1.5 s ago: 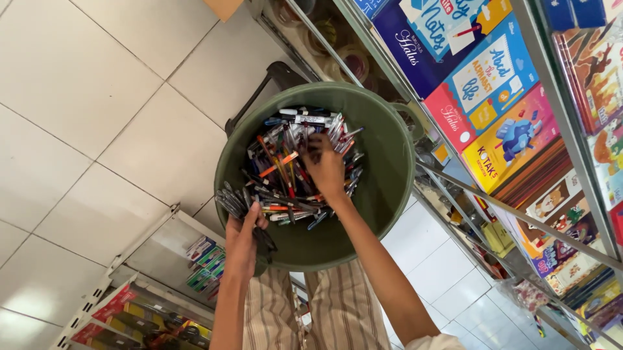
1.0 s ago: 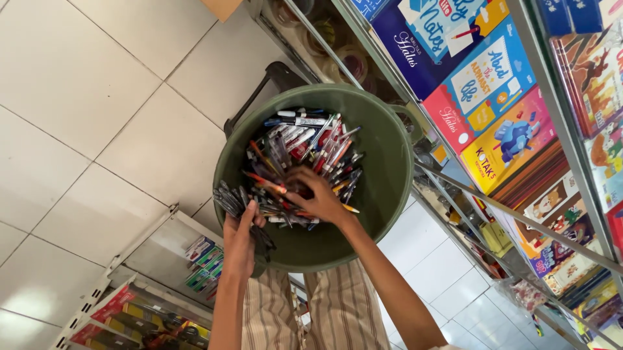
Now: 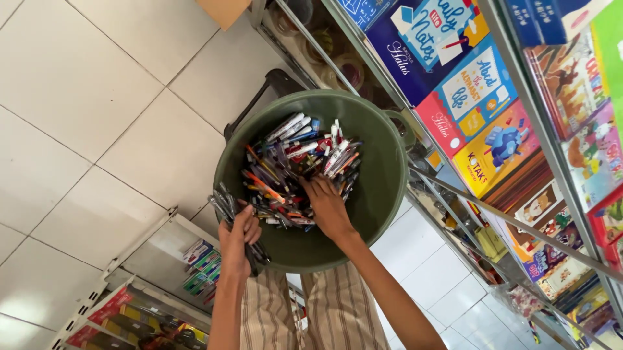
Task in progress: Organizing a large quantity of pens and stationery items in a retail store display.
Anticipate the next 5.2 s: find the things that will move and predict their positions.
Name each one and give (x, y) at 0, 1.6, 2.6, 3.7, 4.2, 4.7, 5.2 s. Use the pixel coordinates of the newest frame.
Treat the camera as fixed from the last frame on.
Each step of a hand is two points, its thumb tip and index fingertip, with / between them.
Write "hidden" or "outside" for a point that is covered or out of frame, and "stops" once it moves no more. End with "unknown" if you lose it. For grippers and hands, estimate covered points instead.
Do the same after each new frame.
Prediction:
left hand: (249, 207)/(247, 210) outside outside outside unknown
right hand: (320, 205)/(304, 175) outside outside outside unknown

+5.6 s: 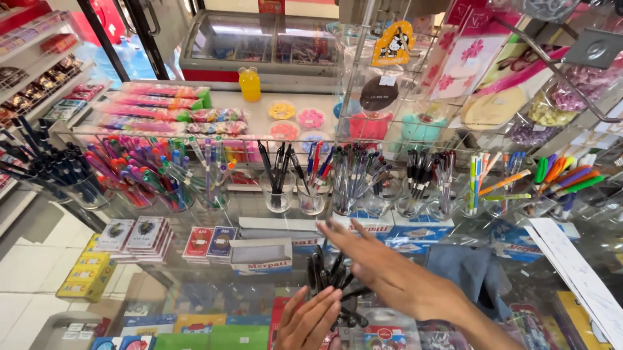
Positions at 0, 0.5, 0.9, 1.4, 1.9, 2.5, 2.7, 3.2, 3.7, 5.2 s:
bunch of dark grey pens: (329, 277) (326, 297) (267, 278) (213, 280) (261, 204) (250, 175) stops
clear cup with dark pens: (326, 303) (324, 321) (270, 304) (217, 307) (265, 226) (252, 196) (250, 198) (256, 203) stops
clear glass cup: (277, 196) (277, 196) (277, 196) (276, 229) (334, 290) (346, 300) (350, 303) (369, 335) outside (390, 349)
bunch of black click pens: (276, 169) (276, 169) (276, 169) (271, 198) (334, 261) (345, 269) (348, 275) (363, 308) (358, 325) (284, 323)
blue-grey cloth: (467, 275) (467, 275) (467, 275) (467, 275) (467, 275) (467, 275) (467, 275) (467, 275) (467, 275) (484, 331)
left hand: (338, 331)/(336, 307) (355, 341)/(288, 265) (301, 313)/(267, 269) (242, 308)/(203, 266) (281, 231)/(257, 210) (274, 195)/(243, 187) (271, 196)/(245, 187) (320, 295)/(312, 239) (356, 302)/(359, 314) outside/(403, 312)
right hand: (352, 267)/(327, 224) (403, 255)/(367, 203) (319, 241)/(308, 210) (282, 235)/(281, 231) (345, 305)/(348, 297) (358, 315)/(358, 306) (365, 321)/(363, 312) outside/(391, 338) outside outside/(485, 337)

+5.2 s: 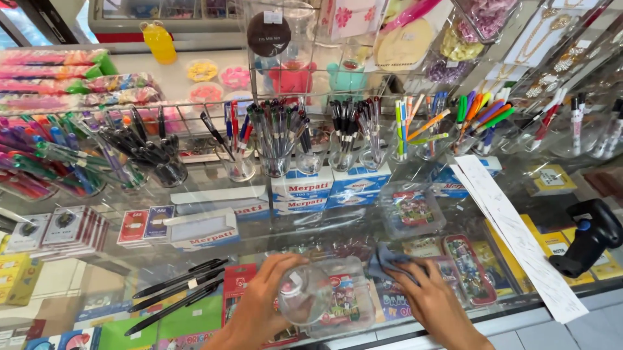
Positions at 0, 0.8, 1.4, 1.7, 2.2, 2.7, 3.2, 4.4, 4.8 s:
clear glass cup: (303, 295) (291, 275) (164, 288) (142, 301) (122, 292) (277, 305) (321, 295) (321, 288) (318, 287)
blue-grey cloth: (394, 262) (397, 259) (393, 255) (389, 263) (387, 253) (411, 260) (345, 306) (326, 291) (326, 275)
left hand: (311, 305)/(302, 259) (302, 267)/(294, 236) (178, 314)/(186, 258) (118, 324)/(182, 281) (101, 315)/(170, 264) (273, 306)/(277, 265) (323, 297)/(338, 267) (356, 307)/(333, 256) (346, 310)/(329, 254)
right hand: (404, 287)/(391, 268) (403, 262)/(406, 240) (391, 266)/(396, 241) (386, 270)/(393, 246) (371, 268)/(384, 236) (410, 259)/(412, 244) (355, 325)/(342, 313) (336, 291)/(329, 269) (349, 316)/(342, 293)

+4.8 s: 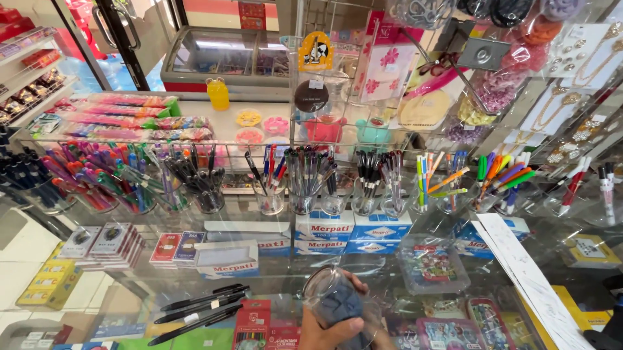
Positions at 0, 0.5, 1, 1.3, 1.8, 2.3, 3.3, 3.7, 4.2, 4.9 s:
clear glass cup: (334, 301) (281, 306) (318, 337) outside outside outside (323, 309) (332, 304) (330, 305) (335, 300)
bunch of black click pens: (200, 311) (200, 311) (200, 311) (200, 311) (200, 311) (200, 311) (200, 311) (210, 308) (213, 302) (222, 264)
blue-grey cloth: (341, 309) (444, 300) (325, 331) outside outside outside (373, 258) stops
left hand: (356, 322)/(345, 275) (303, 303)/(279, 271) unknown
right hand: outside/(354, 329) (362, 349)/(355, 324) outside/(315, 340) outside outside (449, 312)/(434, 334) (355, 304)/(333, 278) (346, 291)/(337, 282) (339, 294)/(336, 289) (373, 261)/(361, 256)

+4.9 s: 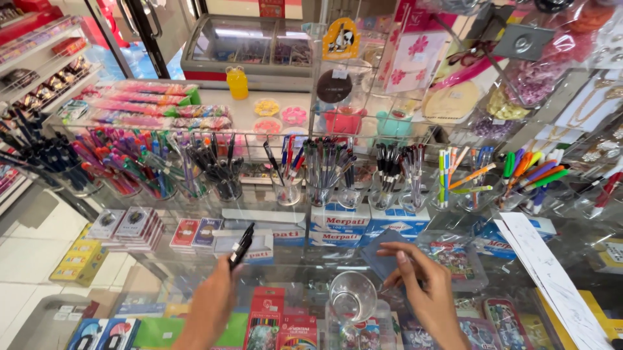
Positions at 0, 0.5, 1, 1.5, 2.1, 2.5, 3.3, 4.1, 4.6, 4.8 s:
clear glass cup: (351, 297) (351, 297) (351, 297) (351, 297) (351, 297) (351, 297) (351, 297) (351, 297) (356, 302) (345, 286)
bunch of black click pens: (240, 248) (376, 279) (396, 269) (374, 274) (359, 275) (364, 280) (369, 285) (365, 287) (360, 287) (351, 269)
left hand: (236, 275)/(234, 264) (372, 302)/(371, 294) (387, 289)/(378, 278) (374, 278)/(375, 263) (370, 274)/(370, 258) (373, 282)/(373, 262) (366, 269)/(372, 241) (363, 264)/(358, 245) (358, 329)/(350, 252) (351, 310)/(341, 248)
right hand: (398, 255)/(384, 248) (380, 291)/(374, 275) (405, 274)/(402, 260) (401, 271)/(396, 254) (384, 272)/(382, 249) (380, 278)/(380, 259) (384, 267)/(381, 255) (400, 254)/(387, 259) (404, 249)/(389, 248) (403, 249)/(389, 246)

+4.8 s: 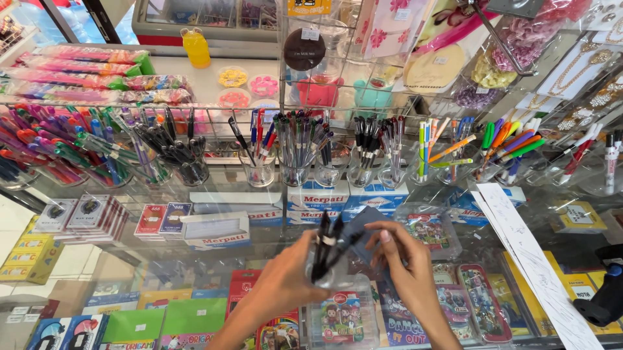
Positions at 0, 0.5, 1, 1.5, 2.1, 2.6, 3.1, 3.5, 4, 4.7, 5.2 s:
clear glass cup: (322, 270) (273, 222) (272, 220) (260, 207) (260, 207) (260, 207) (260, 207) (260, 207) hidden hidden hidden
bunch of black click pens: (330, 246) (266, 202) (266, 198) (253, 178) (253, 178) (253, 178) (253, 178) (253, 178) hidden hidden hidden
blue-grey cloth: (368, 228) (366, 236) (365, 253) (318, 285) (328, 288) (313, 294) (301, 314) (288, 288) hidden hidden hidden
left hand: (328, 299)/(316, 233) (289, 238)/(256, 208) (290, 236)/(252, 205) (345, 318)/(335, 283) (340, 315)/(329, 283) (326, 332)/(321, 310) unknown
right hand: (382, 232)/(367, 229) (360, 255)/(374, 218) (376, 266)/(376, 242) (344, 309)/(336, 287) (338, 301)/(333, 278) (328, 299)/(322, 284) (318, 311)/(307, 296) (312, 310)/(311, 289) outside outside outside

